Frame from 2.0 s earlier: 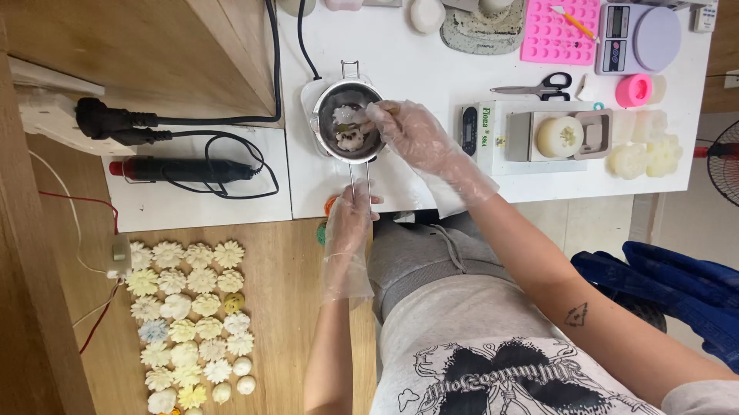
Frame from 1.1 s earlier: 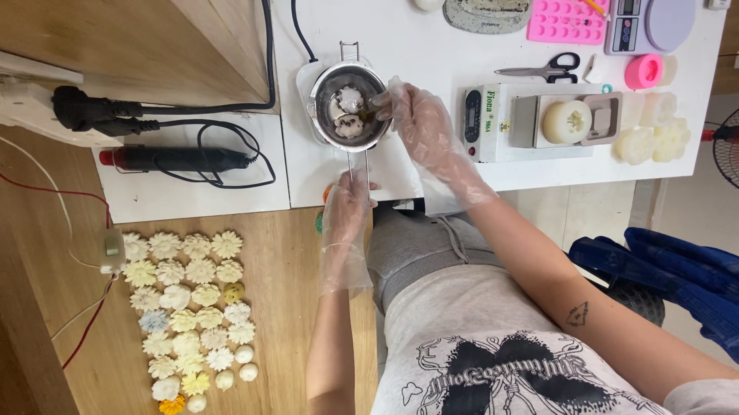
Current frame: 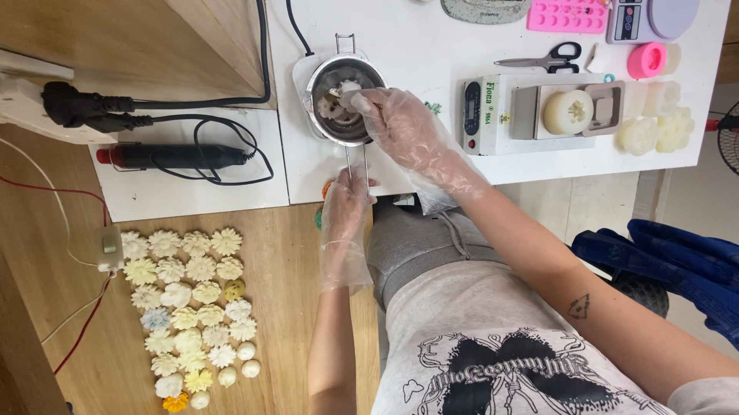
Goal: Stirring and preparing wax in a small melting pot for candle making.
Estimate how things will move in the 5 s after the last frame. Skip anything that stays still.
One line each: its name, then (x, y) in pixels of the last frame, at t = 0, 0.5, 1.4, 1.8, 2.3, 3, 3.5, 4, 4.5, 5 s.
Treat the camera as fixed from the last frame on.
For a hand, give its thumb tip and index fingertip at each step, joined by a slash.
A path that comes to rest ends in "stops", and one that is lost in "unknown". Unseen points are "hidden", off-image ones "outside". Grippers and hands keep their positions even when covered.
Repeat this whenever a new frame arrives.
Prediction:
small gold stirring spoon: (344, 96) (360, 115) (353, 114) (348, 118) (370, 102) (374, 111) (359, 109) (360, 108) (356, 116) (362, 110)
right hand: (357, 101)/(350, 96) (377, 111)/(372, 107) (364, 117)/(354, 105) (358, 127)/(364, 117) (383, 103)/(380, 93) (398, 103)/(390, 100) (377, 112)/(369, 107) (394, 88)/(379, 101) (366, 116)/(363, 113) (379, 116)/(379, 107)

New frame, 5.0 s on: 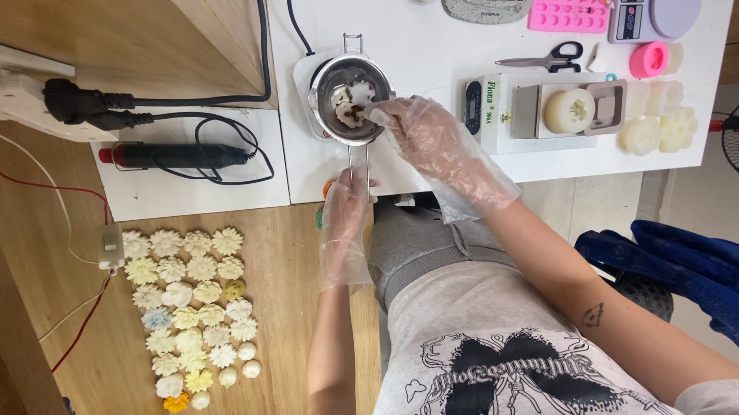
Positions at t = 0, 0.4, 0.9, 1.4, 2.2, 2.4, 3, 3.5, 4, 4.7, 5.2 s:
steel melting pot with wire handle: (351, 100) (344, 104) (351, 119) (349, 119) (345, 123) (348, 124) (347, 124) stops
small gold stirring spoon: (363, 111) (374, 93) (398, 126) (399, 137) (380, 147) (366, 140) (377, 143) (365, 159) (385, 140) (376, 158) (378, 128)
left hand: (361, 175)/(366, 176) (340, 161)/(360, 173) (349, 166)/(363, 171) (350, 168)/(368, 171) (346, 167)/(366, 172) stops
right hand: (379, 116)/(379, 108) (386, 85)/(378, 81) (397, 98)/(386, 91) (386, 95)/(379, 101) (363, 98)/(364, 107) (355, 105)/(357, 106) (372, 96)/(373, 105) (364, 126)/(366, 121) (383, 92)/(385, 96) (366, 118)/(364, 121) (369, 95)/(378, 86)

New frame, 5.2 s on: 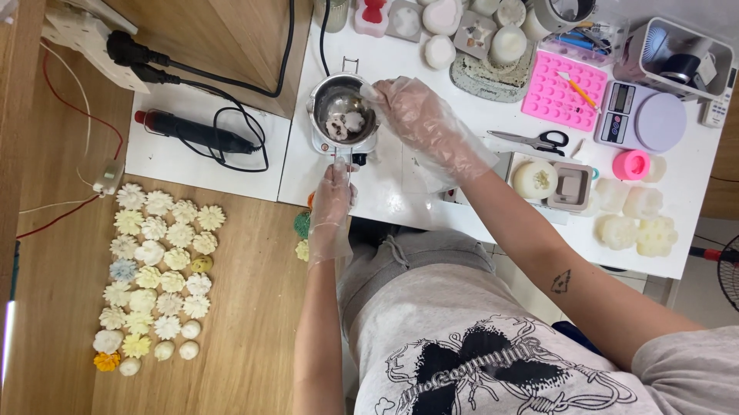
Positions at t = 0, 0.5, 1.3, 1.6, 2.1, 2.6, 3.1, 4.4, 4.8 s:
steel melting pot with wire handle: (344, 111) (345, 112) (348, 113) (350, 113) (372, 82) stops
small gold stirring spoon: (366, 103) (357, 102) (375, 103) (410, 87) (476, 46) (476, 46) (476, 46) hidden hidden
left hand: (341, 160)/(356, 172) (341, 162)/(357, 173) (343, 163)/(358, 176) (352, 170)/(347, 178) (400, 126)/(374, 126) (444, 143)/(424, 147) (540, 194)/(558, 175) (541, 178)/(519, 176) (541, 161)/(518, 160)
right hand: (372, 97)/(381, 95) (371, 99)/(378, 93) (378, 99)/(388, 97) (400, 110)/(410, 95) (464, 182)/(461, 171) (478, 203)/(481, 180) (594, 224)/(602, 213) (733, 221)/outside (722, 222)/(731, 217)

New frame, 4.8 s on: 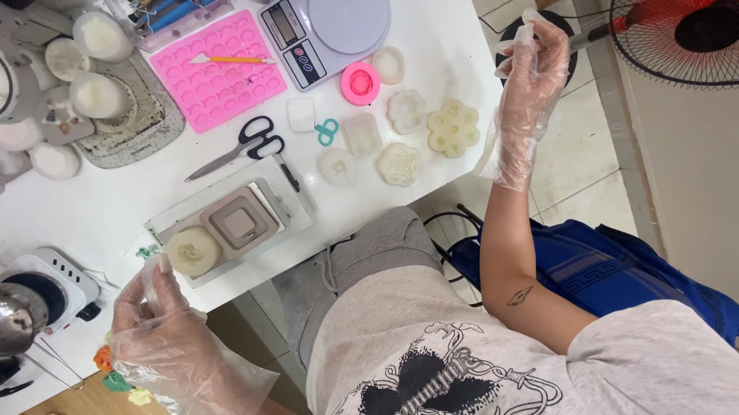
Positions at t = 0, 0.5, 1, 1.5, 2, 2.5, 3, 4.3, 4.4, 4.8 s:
left hand: (162, 265)/(147, 279) (133, 284)/(152, 240) (143, 297)/(138, 255) (162, 274)/(150, 254) (167, 295)/(155, 268) (167, 298)/(164, 278) (177, 294)/(174, 278) (190, 343)/(174, 322) (168, 360)/(160, 338) (143, 402)/(131, 363)
right hand: (523, 43)/(530, 27) (530, 51)/(535, 43) (483, 53)/(484, 47) (447, 68)/(447, 61) (355, 180)/(348, 156) (344, 156)/(355, 166) (334, 170)/(341, 153) (284, 200)/(271, 190) (278, 195)/(264, 184) (239, 173)/(218, 157)

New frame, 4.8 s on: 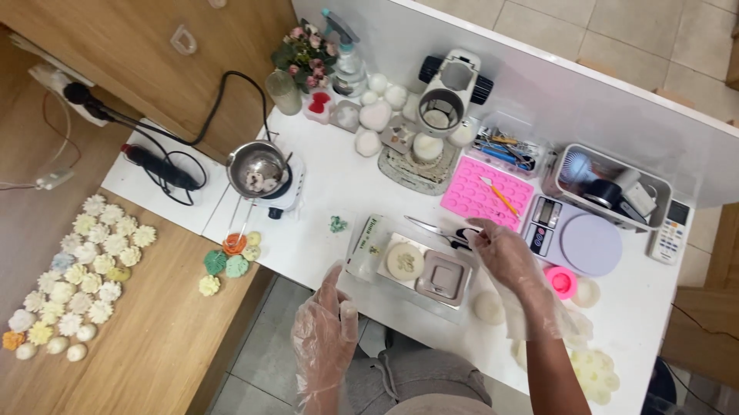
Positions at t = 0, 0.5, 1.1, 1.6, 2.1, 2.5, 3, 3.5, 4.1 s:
steel melting pot with wire handle: (257, 169) (257, 169) (257, 169) (300, 200) stops
small gold stirring spoon: hidden (306, 183) (285, 180) (273, 182) (275, 183) (269, 189) (271, 186) (279, 189) (280, 183)
left hand: (353, 294)/(337, 263) (293, 239)/(284, 228) (233, 224)/(254, 227) (251, 230)/(285, 239) (280, 235)/(296, 242) stops
right hand: (477, 240)/(473, 222) (351, 235)/(373, 194) (297, 182)/(310, 183) (282, 181)/(292, 186) (284, 182)/(290, 196) (272, 189)/(282, 198) (266, 183)/(278, 194) (275, 181)/(286, 200) (269, 175)/(277, 181)

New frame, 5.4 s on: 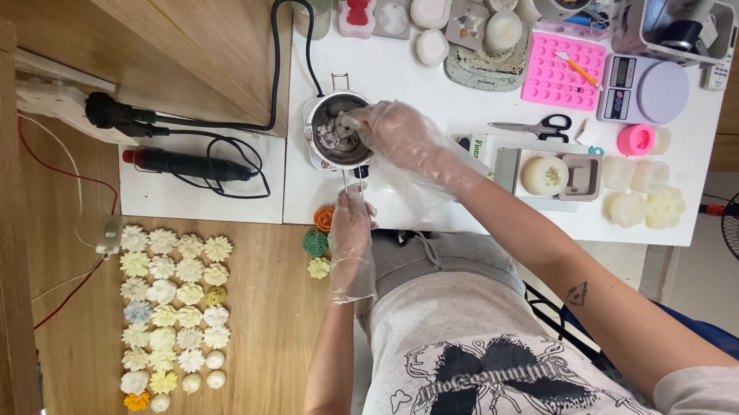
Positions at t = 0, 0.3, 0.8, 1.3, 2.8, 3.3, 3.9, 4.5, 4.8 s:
small gold stirring spoon: (349, 127) (350, 124) (372, 119) (370, 105) stops
right hand: (357, 124)/(355, 116) (352, 134)/(358, 131) (382, 99)/(381, 100) (422, 59)/(438, 31) (407, 98)/(437, 64) (452, 63)/(484, 45) (459, 64)/(492, 53) (473, 18)/(494, 14) (465, 20)/(492, 14)

